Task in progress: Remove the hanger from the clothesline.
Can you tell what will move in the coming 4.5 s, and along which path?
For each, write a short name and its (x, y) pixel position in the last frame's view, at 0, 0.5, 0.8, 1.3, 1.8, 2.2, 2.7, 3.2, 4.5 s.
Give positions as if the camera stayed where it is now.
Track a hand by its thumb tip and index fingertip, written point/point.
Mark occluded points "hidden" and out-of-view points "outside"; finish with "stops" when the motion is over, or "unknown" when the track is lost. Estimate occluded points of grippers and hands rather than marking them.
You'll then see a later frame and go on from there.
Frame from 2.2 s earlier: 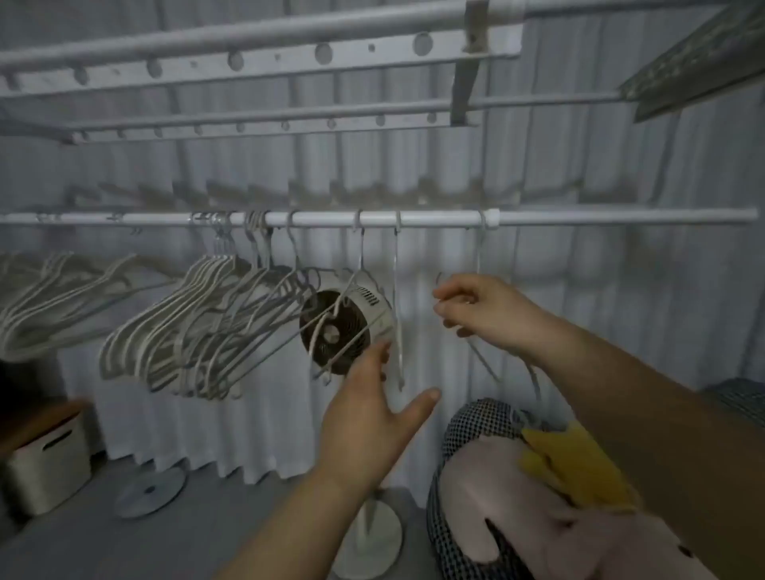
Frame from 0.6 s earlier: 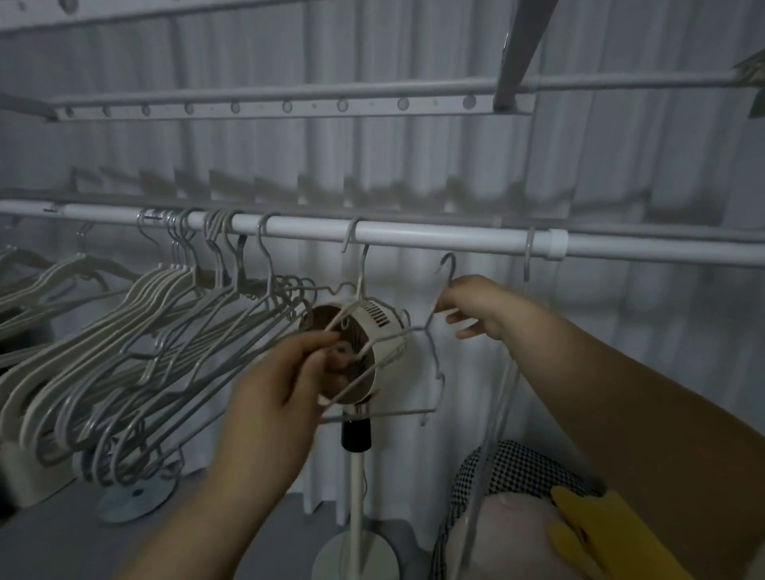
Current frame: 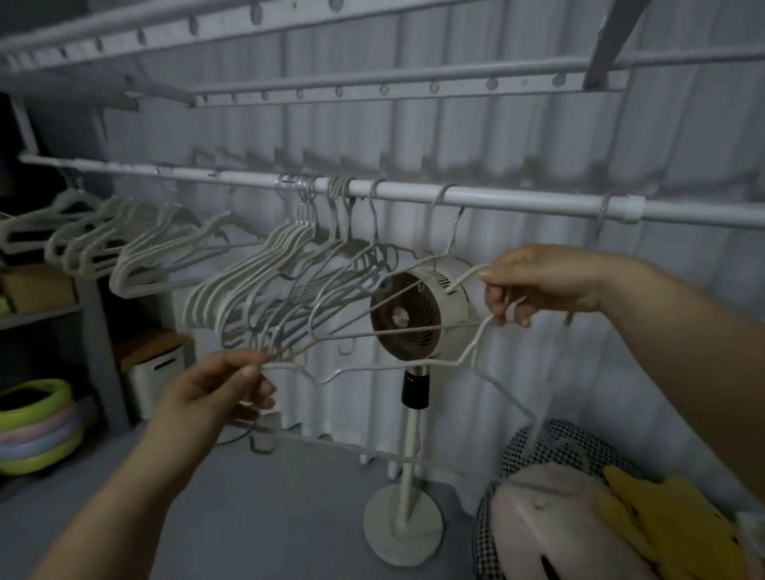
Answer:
grey wire hanger: (412, 407) outside outside outside (503, 413) (523, 331) (513, 342) (514, 334) (514, 334)
grey wire hanger: (388, 299) (388, 299) (388, 299) (388, 299) (388, 299) (388, 299) (388, 299) (437, 307) (373, 427)
grey wire hanger: (562, 359) (562, 359) (562, 359) (584, 361) (581, 360) (591, 367) (592, 366) (587, 368) (573, 344)
left hand: (250, 365)/(268, 364) (134, 533)/(140, 540) outside outside (537, 382)/(543, 363) (555, 282)/(576, 289) (539, 273)/(532, 281) (432, 346)/(421, 329) (274, 392)/(301, 417)
right hand: (469, 277)/(488, 297) (330, 341)/(329, 385) (309, 357)/(299, 411) (570, 363)/(567, 354) (605, 376)/(635, 336) (603, 357)/(602, 314) (604, 334)/(604, 307) (581, 332)/(580, 308) (500, 302)/(489, 257)

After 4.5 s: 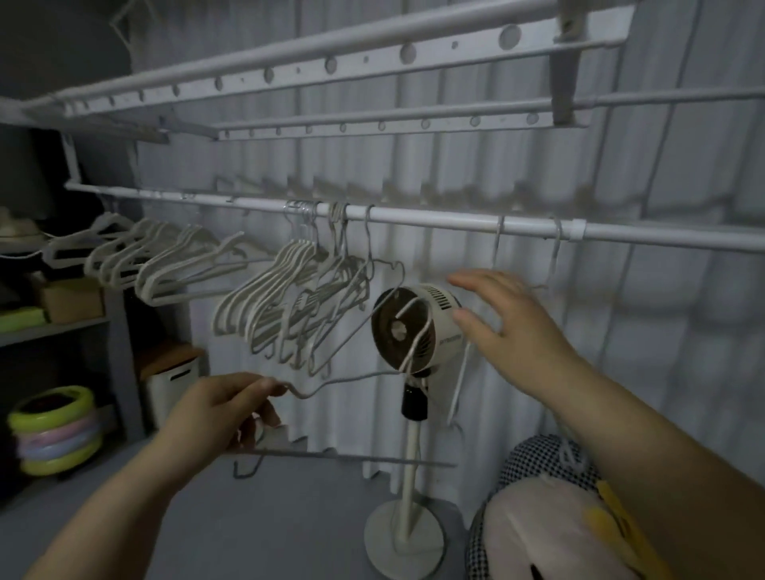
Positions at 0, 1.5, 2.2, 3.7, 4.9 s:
grey wire hanger: (478, 341) (478, 341) (472, 332) (509, 343) (509, 343)
grey wire hanger: (353, 413) outside (376, 348) (442, 313) (395, 295)
left hand: (269, 373)/(288, 392) outside (382, 333)/(395, 321) (337, 272)/(333, 265) (304, 310)/(312, 304)
right hand: (445, 303)/(441, 268) (257, 364)/(271, 358) (444, 306)/(438, 292) (446, 271)/(446, 280) (377, 223)/(370, 202)

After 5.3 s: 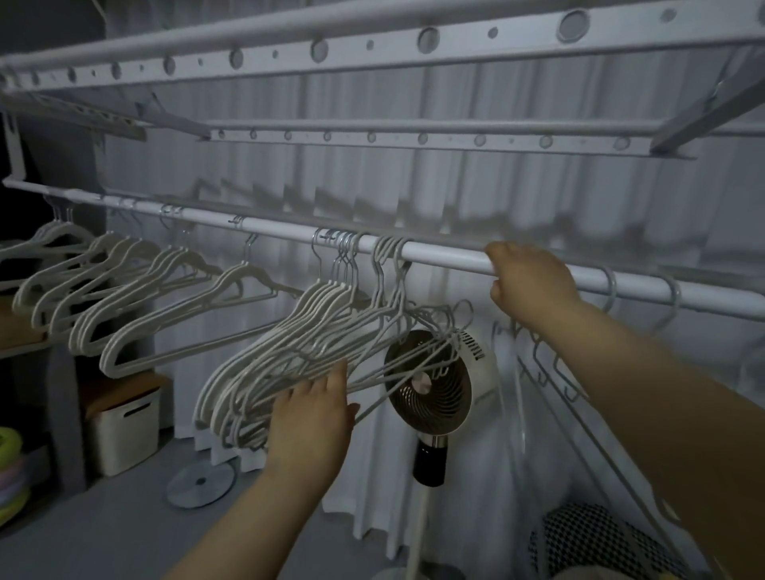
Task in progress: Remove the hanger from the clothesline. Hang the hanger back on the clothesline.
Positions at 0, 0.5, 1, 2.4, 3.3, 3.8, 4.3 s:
grey wire hanger: (520, 413) (524, 439) (524, 439) hidden hidden hidden hidden
grey wire hanger: (377, 371) (426, 377) (455, 412) hidden hidden hidden hidden
grey wire hanger: hidden (336, 369) (344, 370) (448, 373) outside hidden outside
left hand: (357, 386)/(341, 337) (393, 389)/(389, 386) (401, 379)/(402, 384) (415, 341)/(415, 353) outside unknown
right hand: (495, 281)/(488, 250) (508, 282)/(508, 250) (502, 285)/(502, 246) (618, 322)/(584, 270) (331, 565)/outside outside (520, 474)/(511, 464)

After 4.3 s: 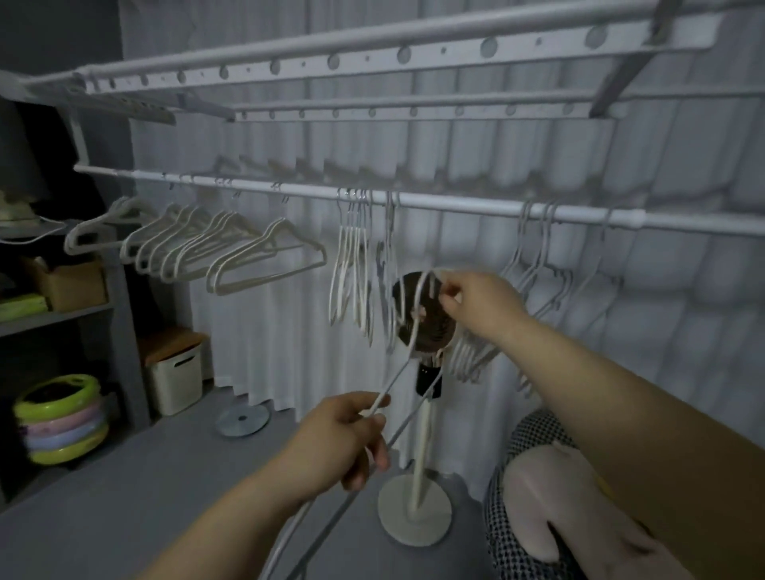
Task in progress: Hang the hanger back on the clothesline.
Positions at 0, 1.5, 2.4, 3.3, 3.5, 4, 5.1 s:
grey wire hanger: (371, 437) (427, 295) (489, 300) (466, 293) (478, 292) (478, 292) hidden
grey wire hanger: hidden hidden (400, 283) (358, 275) (368, 265) (417, 276) (256, 437)
left hand: (378, 407)/(392, 394) (427, 261)/(441, 263) (505, 266)/(503, 265) (335, 259)/(331, 266) (349, 244)/(342, 255) (399, 246)/(398, 254) (114, 413)/(133, 403)
right hand: (439, 294)/(439, 297) (517, 255)/(508, 213) (532, 238)/(528, 194) (491, 217)/(501, 208) (496, 222)/(507, 214) (508, 220)/(517, 204) (308, 312)/(325, 327)

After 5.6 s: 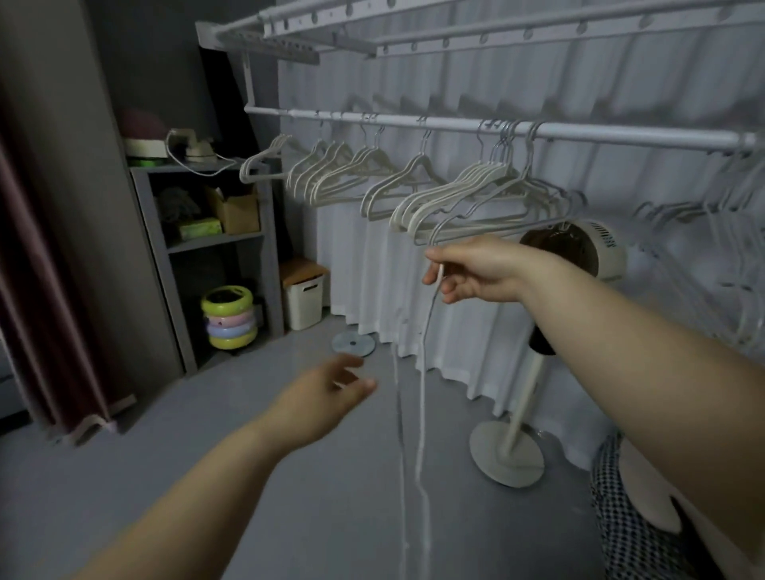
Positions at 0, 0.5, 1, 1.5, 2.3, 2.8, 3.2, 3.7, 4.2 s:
grey wire hanger: (412, 437) (462, 364) (608, 265) (622, 228) (670, 245) (647, 236) hidden hidden hidden
bunch of grey wire hangers: (502, 213) (502, 213) (502, 213) (502, 213) (502, 213) (502, 213) (509, 223) (514, 227) (629, 247)
white plastic hanger: hidden hidden hidden hidden hidden hidden (485, 205) (475, 200) (502, 204)
left hand: (375, 371)/(369, 353) (471, 354)/(484, 353) (613, 257)/(632, 254) (634, 212)/(645, 208) (631, 223)/(641, 220) (535, 215)/(512, 215) (487, 222)/(477, 193) (470, 228)/(466, 200) (469, 245)/(473, 221)
right hand: (421, 254)/(429, 268) (507, 244)/(513, 249) (744, 174)/(758, 124) (698, 168)/(706, 124) (703, 160)/(719, 107) (612, 147)/(621, 105) (509, 134)/(514, 104) (525, 143)/(535, 123) (637, 145)/(651, 126)

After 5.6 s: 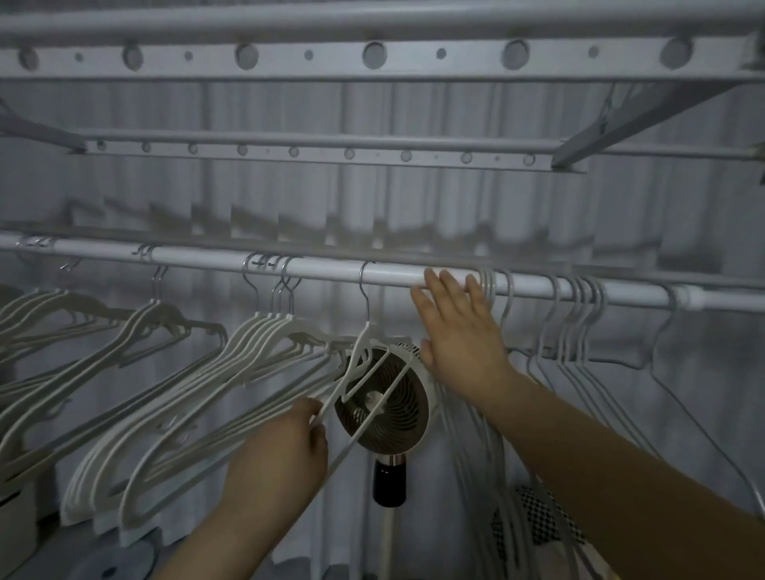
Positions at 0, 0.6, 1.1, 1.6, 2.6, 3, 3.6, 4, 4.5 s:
white plastic hanger: (353, 401) (344, 438) (378, 421) (364, 423) (356, 412) (435, 446) stops
white plastic hanger: (245, 413) (245, 413) (255, 397) (258, 396) (335, 410) (422, 449) stops
white plastic hanger: hidden hidden (259, 384) (259, 384) (271, 383) (278, 387) (366, 395) (311, 483) outside
left hand: (314, 407)/(322, 392) (203, 427)/(180, 416) (223, 445)/(214, 418) (222, 469)/(192, 445) (192, 482)/(192, 425) (207, 467)/(207, 442) (322, 362)/(322, 354) (241, 490)/(230, 488) outside
right hand: (437, 376)/(429, 316) (352, 293)/(347, 244) (368, 280)/(383, 261) (362, 284)/(381, 267) (398, 290)/(383, 257) (441, 292)/(410, 256) (438, 296)/(409, 253) (375, 325)/(353, 289) (126, 414)/(135, 462)

